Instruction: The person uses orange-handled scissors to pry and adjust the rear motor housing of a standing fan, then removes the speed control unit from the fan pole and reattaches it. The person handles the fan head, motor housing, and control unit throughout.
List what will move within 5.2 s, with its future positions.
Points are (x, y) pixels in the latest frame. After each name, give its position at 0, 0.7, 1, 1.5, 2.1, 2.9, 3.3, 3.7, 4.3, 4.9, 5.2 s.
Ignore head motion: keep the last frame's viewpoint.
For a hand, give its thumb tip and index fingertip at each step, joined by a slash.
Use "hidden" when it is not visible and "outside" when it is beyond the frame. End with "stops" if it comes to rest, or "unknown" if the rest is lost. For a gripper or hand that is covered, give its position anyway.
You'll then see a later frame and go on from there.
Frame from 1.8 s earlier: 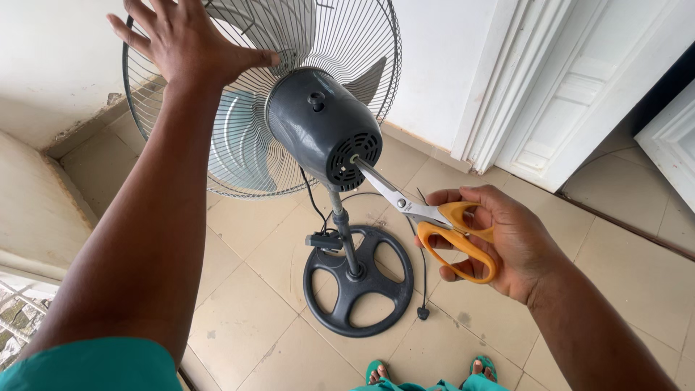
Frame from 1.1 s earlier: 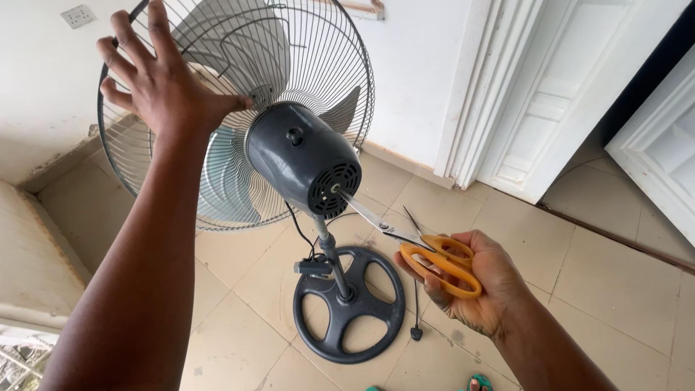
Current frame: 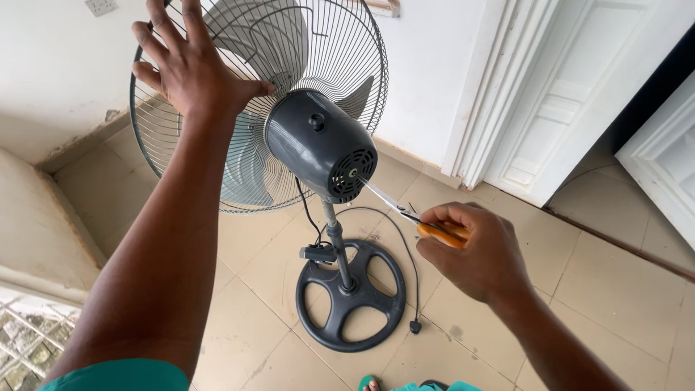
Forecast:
orange-handled scissors: (413, 218) (425, 227) (418, 229) (430, 237) (427, 242) (419, 238) (419, 225) (423, 228) (425, 229) (414, 220) (415, 222)
dark gray standing fan: (320, 146) (326, 152) (327, 147) (328, 151) (336, 151) (337, 149) (334, 151) (326, 145) (326, 145) (333, 149) (333, 148)
left hand: (265, 93)/outside (255, 90)/(164, 14) (257, 61)/(167, 16) (259, 56)/(169, 24) (363, 170)/(308, 101) (356, 180)/(318, 108) (353, 178)/(316, 108) (350, 194)/(352, 205) (380, 180)/(384, 182) (326, 109)/(287, 110) (349, 125)/(285, 107)
right hand: (420, 246)/(426, 221) (429, 254)/(420, 218) (416, 250)/(411, 217) (451, 220)/(412, 222) (440, 227)/(413, 216) (389, 290)/(417, 212) (431, 215)/(420, 220) (465, 205)/(415, 228) (435, 246)/(447, 195) (431, 256)/(414, 212) (428, 259)/(409, 213)

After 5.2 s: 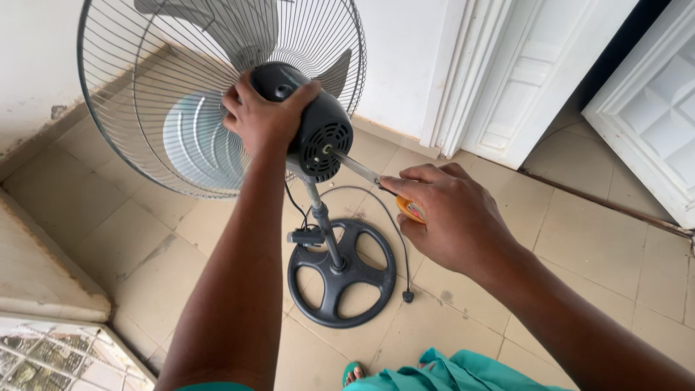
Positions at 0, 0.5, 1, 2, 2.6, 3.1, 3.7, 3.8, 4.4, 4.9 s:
orange-handled scissors: (388, 186) (390, 189) (383, 217) (378, 219) (378, 223) (373, 222) (366, 204) (368, 203) (385, 209) (394, 209)
left hand: (314, 92)/(243, 77) (299, 92)/(249, 78) (293, 85)/(244, 74) (296, 84)/(246, 75) (284, 152)/(296, 180) (341, 149)/(349, 153) (300, 100)/(265, 96) (299, 99)/(250, 78) (290, 95)/(244, 78) (290, 95)/(245, 77)
right hand: (403, 222)/(382, 177) (396, 219)/(382, 178) (402, 195)/(362, 207) (400, 196)/(359, 205) (401, 195)/(354, 204) (348, 224)/(385, 187) (345, 241)/(359, 192) (347, 237)/(361, 196) (406, 185)/(373, 196) (430, 197)/(419, 208)

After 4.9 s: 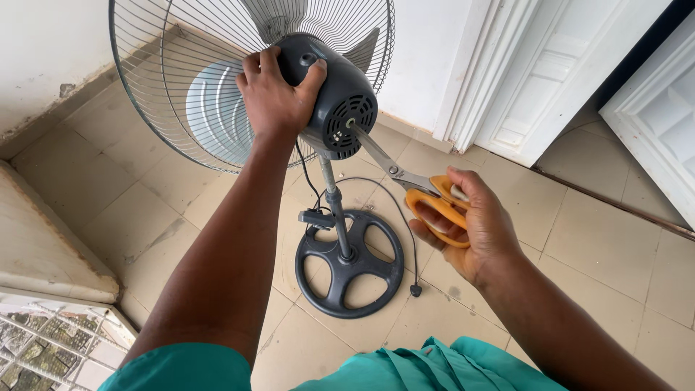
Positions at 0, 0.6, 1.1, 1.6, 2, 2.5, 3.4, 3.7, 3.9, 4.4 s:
orange-handled scissors: (418, 186) (432, 164) (422, 170) (416, 187) (419, 180) (422, 177) (415, 171) (415, 166) stops
left hand: (318, 69)/(272, 50) (323, 70)/(276, 55) (323, 69)/(276, 54) (325, 70)/(278, 53) (324, 73)/(278, 58) (328, 104)/(303, 114) (355, 107)/(367, 152) (311, 59)/(305, 81) (339, 67)/(279, 38) (339, 63)/(289, 50)
right hand: (456, 173)/(442, 186) (430, 204)/(472, 131) (423, 202)/(433, 162) (442, 176)/(395, 183) (429, 172)/(422, 175) (437, 170)/(422, 170) (408, 214)/(418, 169) (400, 209)/(412, 166) (402, 211)/(412, 167) (402, 204)/(411, 171)

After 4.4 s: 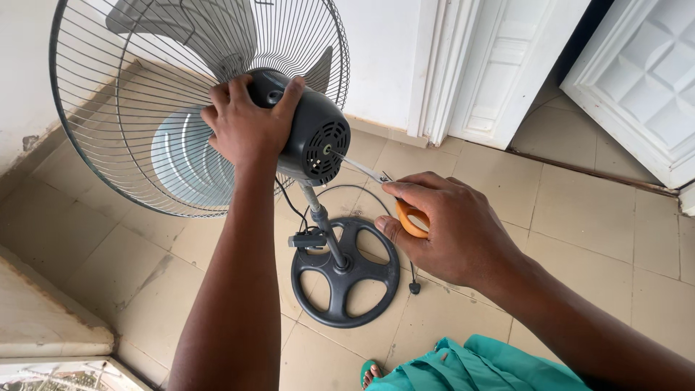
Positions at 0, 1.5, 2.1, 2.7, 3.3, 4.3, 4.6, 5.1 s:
orange-handled scissors: (391, 186) (395, 189) (381, 177) (390, 185) (386, 201) (378, 200) (372, 191) (374, 196)
dark gray standing fan: (294, 125) (274, 124) (286, 120) (289, 123) (290, 121) (274, 119) (277, 122) (282, 119)
left hand: (299, 90)/(247, 83) (348, 157)/(372, 174) (285, 85)/(243, 78) (274, 91)/(251, 76) (273, 89)/(251, 76) (340, 141)/(352, 151) (268, 100)/(264, 136) (270, 93)/(246, 72)
right hand: (381, 229)/(385, 191) (418, 176)/(440, 150) (409, 214)/(378, 175) (398, 213)/(386, 181) (410, 192)/(374, 195) (373, 257)/(380, 181) (385, 243)/(372, 183) (385, 220)/(367, 186)

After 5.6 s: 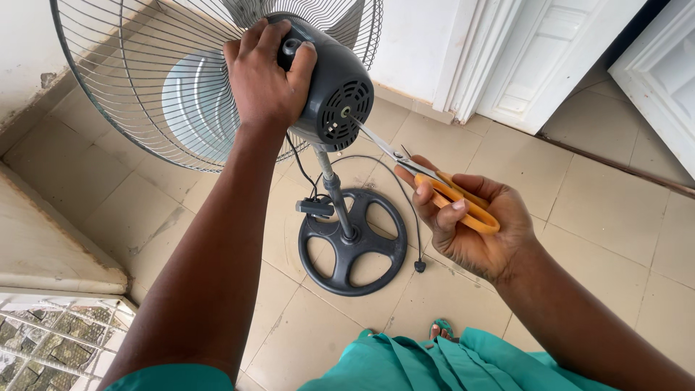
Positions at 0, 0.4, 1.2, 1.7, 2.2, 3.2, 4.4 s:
orange-handled scissors: (421, 174) (453, 185) (409, 85) (423, 138) (440, 191) (416, 184) (417, 158)
dark gray standing fan: (315, 83) (317, 89) (309, 86) (301, 87) (306, 84) (307, 84) (302, 77)
left hand: (304, 54)/(283, 28) (320, 56)/(301, 41) (302, 78)/(280, 128) (287, 71)/(274, 109) (291, 67)/(283, 106) (292, 68)/(289, 105) (297, 62)/(278, 103)
right hand: (458, 176)/(413, 164) (492, 186)/(447, 171) (386, 97)/(391, 75) (418, 141)/(413, 124) (440, 228)/(433, 198) (408, 237)/(404, 198) (460, 143)/(416, 143)

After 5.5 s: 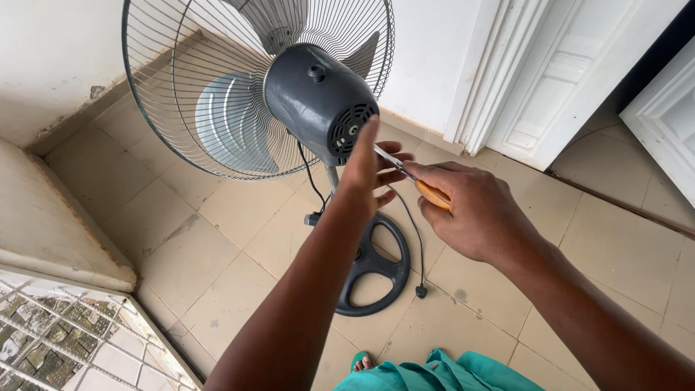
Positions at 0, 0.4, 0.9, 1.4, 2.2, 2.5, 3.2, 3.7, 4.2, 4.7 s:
orange-handled scissors: (413, 178) (401, 176) (403, 179) (412, 189) (417, 185) (425, 172) (430, 173) (415, 192) (424, 194) (430, 177)
left hand: (368, 125)/(395, 149) (302, 91)/(304, 132) (309, 92)/(266, 121) (310, 88)/(271, 114) (315, 90)/(271, 119) stops
right hand: (422, 206)/(410, 166) (415, 211)/(398, 171) (401, 206)/(395, 172) (426, 176)/(403, 179) (431, 161)/(410, 182) (460, 133)/(422, 151) (454, 151)/(435, 170) (461, 176)/(429, 183) (479, 178)/(459, 184) (442, 226)/(470, 154)

